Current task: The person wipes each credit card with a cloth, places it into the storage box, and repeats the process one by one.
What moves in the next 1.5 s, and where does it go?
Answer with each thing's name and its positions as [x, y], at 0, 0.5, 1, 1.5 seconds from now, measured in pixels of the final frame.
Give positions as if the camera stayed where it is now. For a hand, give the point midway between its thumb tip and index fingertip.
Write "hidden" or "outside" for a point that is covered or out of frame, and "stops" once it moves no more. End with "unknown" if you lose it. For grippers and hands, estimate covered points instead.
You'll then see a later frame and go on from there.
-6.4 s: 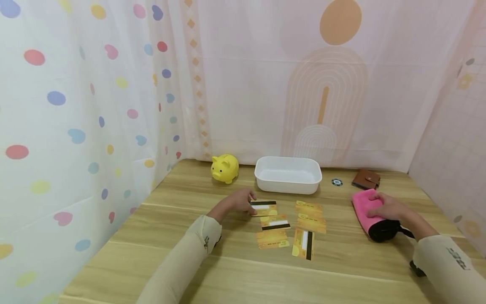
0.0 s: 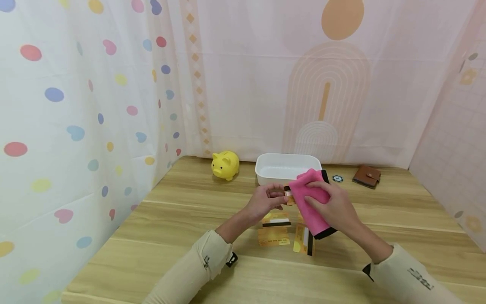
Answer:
pink cloth with black trim: [314, 203] [319, 203] [323, 202] [327, 203]
right hand: [294, 192] [300, 192] [304, 192] [308, 192]

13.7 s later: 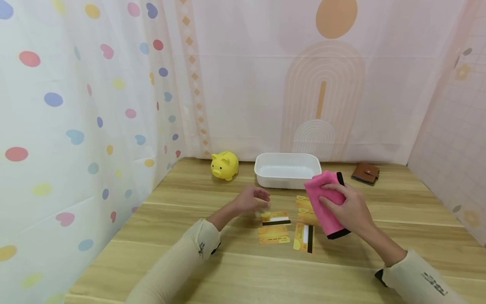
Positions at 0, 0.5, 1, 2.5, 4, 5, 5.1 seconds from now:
pink cloth with black trim: [327, 203] [328, 205] [328, 206] [327, 206] [315, 212] [307, 214] [305, 214]
orange credit card: [276, 219] [276, 219] [276, 219] [277, 214] [286, 201] stops
left hand: [259, 200] [257, 211] [255, 216] [254, 212] [266, 201] [274, 202] [274, 202]
right hand: [309, 194] [308, 195] [308, 195] [307, 196] [296, 201] [287, 203] [287, 203]

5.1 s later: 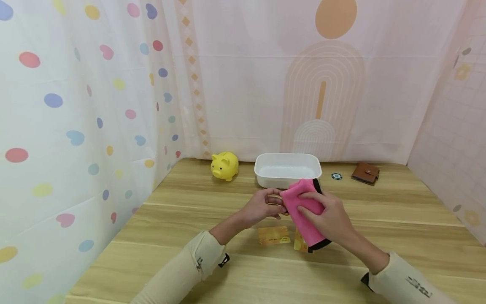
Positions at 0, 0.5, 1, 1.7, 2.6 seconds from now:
pink cloth with black trim: [305, 214] [306, 213] [308, 210] [313, 207] [319, 206]
right hand: [287, 203] [288, 202] [291, 200] [295, 197] [300, 196]

